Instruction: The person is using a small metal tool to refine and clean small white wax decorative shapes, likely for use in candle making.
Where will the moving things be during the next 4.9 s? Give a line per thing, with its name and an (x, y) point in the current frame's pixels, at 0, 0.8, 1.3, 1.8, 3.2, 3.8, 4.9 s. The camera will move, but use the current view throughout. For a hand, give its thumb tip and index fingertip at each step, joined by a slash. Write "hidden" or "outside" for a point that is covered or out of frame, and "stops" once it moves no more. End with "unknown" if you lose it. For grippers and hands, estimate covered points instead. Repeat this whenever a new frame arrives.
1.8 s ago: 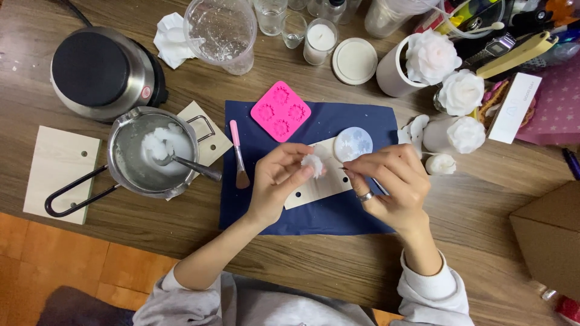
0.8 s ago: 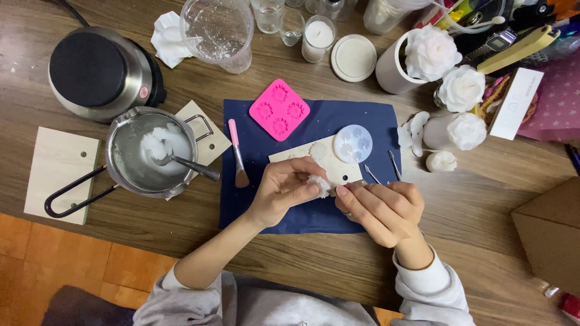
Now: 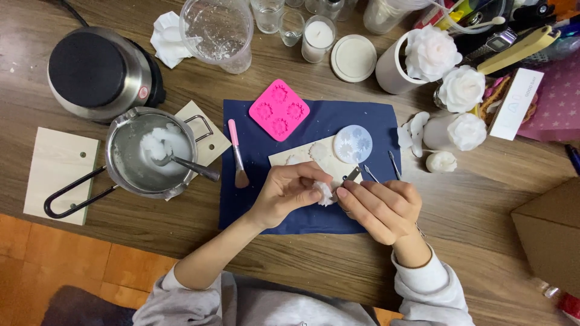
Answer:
small white wax flower: (324, 193) (328, 202) (329, 205) (318, 187) (316, 172) (312, 161) (312, 158)
flat metal craft blade: (349, 178) (353, 185) (357, 186) (349, 166) (344, 162) (340, 161) (347, 169)
left hand: (323, 193)/(332, 179) (328, 204)/(340, 191) (326, 204)/(339, 193) (319, 189)/(328, 174) (319, 176)/(319, 157) (314, 161)/(316, 149) (308, 158)/(311, 148)
right hand: (349, 192)/(338, 191) (356, 205)/(343, 196) (360, 205)/(346, 197) (357, 168)/(356, 164) (352, 166)/(349, 163) (347, 165)/(345, 165) (340, 163)/(339, 165)

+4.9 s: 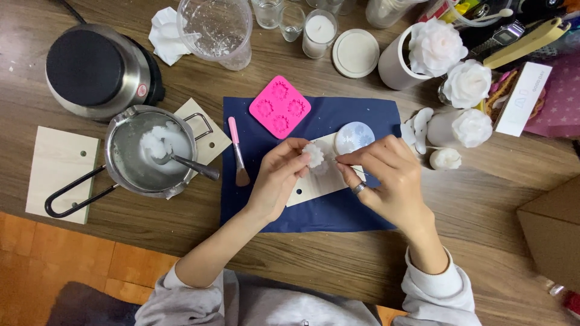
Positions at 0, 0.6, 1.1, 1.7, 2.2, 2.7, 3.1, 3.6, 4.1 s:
small white wax flower: (313, 156) (319, 169) (324, 179) (323, 182) (325, 185) stops
flat metal craft blade: (348, 168) (344, 166) (340, 175) (342, 178) (340, 180) (338, 186) stops
left hand: (309, 156)/(312, 146) (318, 170)/(327, 154) (323, 178)/(332, 164) (321, 181)/(333, 168) (323, 183)/(334, 171) (324, 183)/(336, 172) (325, 184)/(337, 168) (326, 185)/(338, 175) (325, 184)/(335, 173)
right hand: (341, 162)/(340, 163) (347, 165)/(345, 166) (343, 170)/(342, 172) (344, 172)/(345, 174) (342, 174)/(339, 177) (340, 179)/(337, 182) stops

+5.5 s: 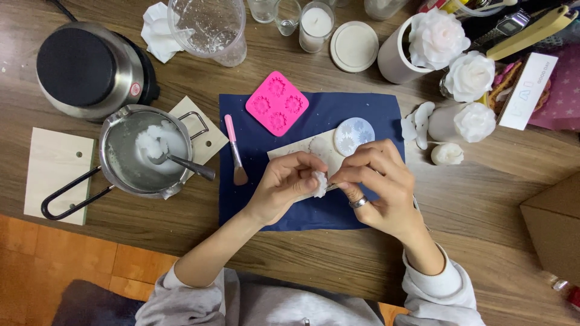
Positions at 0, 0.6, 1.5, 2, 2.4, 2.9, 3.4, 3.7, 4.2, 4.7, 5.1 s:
small white wax flower: (319, 183) (318, 182) (314, 188) (314, 188) (314, 189) (314, 189) (317, 190) (316, 192) (318, 195) (319, 195) (306, 174)
flat metal craft blade: (332, 187) (331, 185) (339, 197) (339, 195) (339, 194) (338, 194) (338, 195) (339, 194) (342, 192) stops
left hand: (319, 178)/(327, 169) (319, 176)/(327, 167) (314, 183)/(323, 173) (315, 183)/(324, 173) (316, 184)/(326, 174) (316, 185)/(324, 174) (316, 186)/(326, 177) (316, 188)/(324, 178) (321, 188)/(332, 180) (320, 188)/(333, 182) (303, 169)/(315, 162)
right hand: (336, 175)/(333, 181) (337, 175)/(332, 181) (345, 207)/(332, 199) (351, 209)/(332, 198) (350, 207)/(332, 198) (348, 204)/(331, 199) (350, 209)/(332, 197) (349, 206)/(332, 199) (349, 208)/(329, 199) (352, 207)/(336, 200) (367, 152)/(362, 161)

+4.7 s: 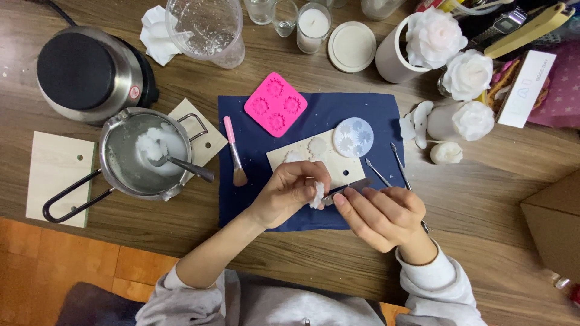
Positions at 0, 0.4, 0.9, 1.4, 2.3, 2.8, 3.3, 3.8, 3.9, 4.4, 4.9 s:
small white wax flower: (317, 195) (305, 173) (306, 169) (313, 183) (312, 188) (313, 190) (314, 195) (312, 186) stops
flat metal craft blade: (345, 191) (342, 189) (337, 187) (332, 185) (343, 189) (342, 188) (341, 189) (348, 185) (331, 191) stops
left hand: (319, 188)/(332, 182) (302, 169)/(314, 162) (302, 164)/(311, 156) (311, 178)/(322, 170) (313, 185)/(323, 176) (315, 187)/(325, 178) (315, 192)/(331, 186) (309, 182)/(324, 175) (311, 180)/(327, 172) stops
right hand: (350, 207)/(335, 199) (365, 151)/(360, 160) (354, 170)/(351, 167) (345, 182)/(337, 183) (350, 205)/(332, 195) (348, 205)/(329, 195) (346, 207)/(329, 199) (345, 195)/(335, 191) (346, 188)/(335, 185) (339, 177)/(330, 180) (336, 177)/(329, 181)

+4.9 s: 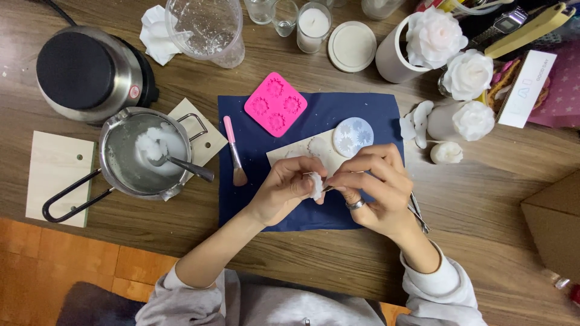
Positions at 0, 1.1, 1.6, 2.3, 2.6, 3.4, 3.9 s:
small white wax flower: (314, 186) (315, 188) (308, 169) (313, 168) (318, 173) stops
flat metal craft blade: (329, 189) (327, 191) (342, 169) (339, 173) (332, 171) stops
left hand: (314, 182)/(326, 173) (315, 183)/(326, 174) (308, 169)/(313, 159) (312, 171)/(316, 155) (317, 176)/(319, 159) stops
right hand: (336, 178)/(330, 182) (331, 183)/(327, 187) (344, 167)/(348, 172) (342, 169)/(339, 172) (334, 168)/(333, 171) stops

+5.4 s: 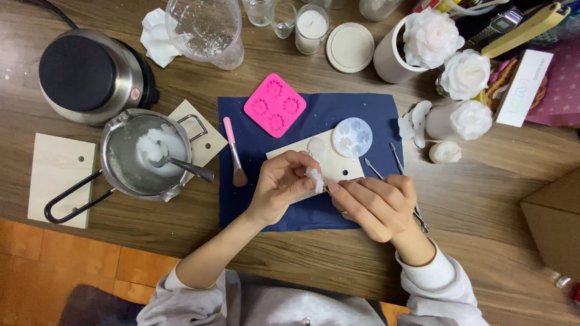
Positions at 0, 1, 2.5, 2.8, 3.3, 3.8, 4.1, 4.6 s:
flat metal craft blade: (328, 188) (348, 180) (343, 167) (343, 168) (346, 175) (346, 176) (346, 176) (342, 188)
left hand: (314, 180)/(318, 165) (322, 189)/(328, 174) (311, 180)/(312, 167) (310, 181)/(311, 168) (317, 187)/(319, 173) (318, 188)/(322, 175) (320, 190)/(325, 176) (313, 185)/(320, 171)
right hand: (344, 189)/(331, 187) (344, 194)/(334, 189) (346, 176)/(331, 179) (345, 179)/(331, 180) (347, 204)/(331, 193) (350, 210)/(331, 195) (355, 213)/(332, 195) (351, 184)/(342, 183)

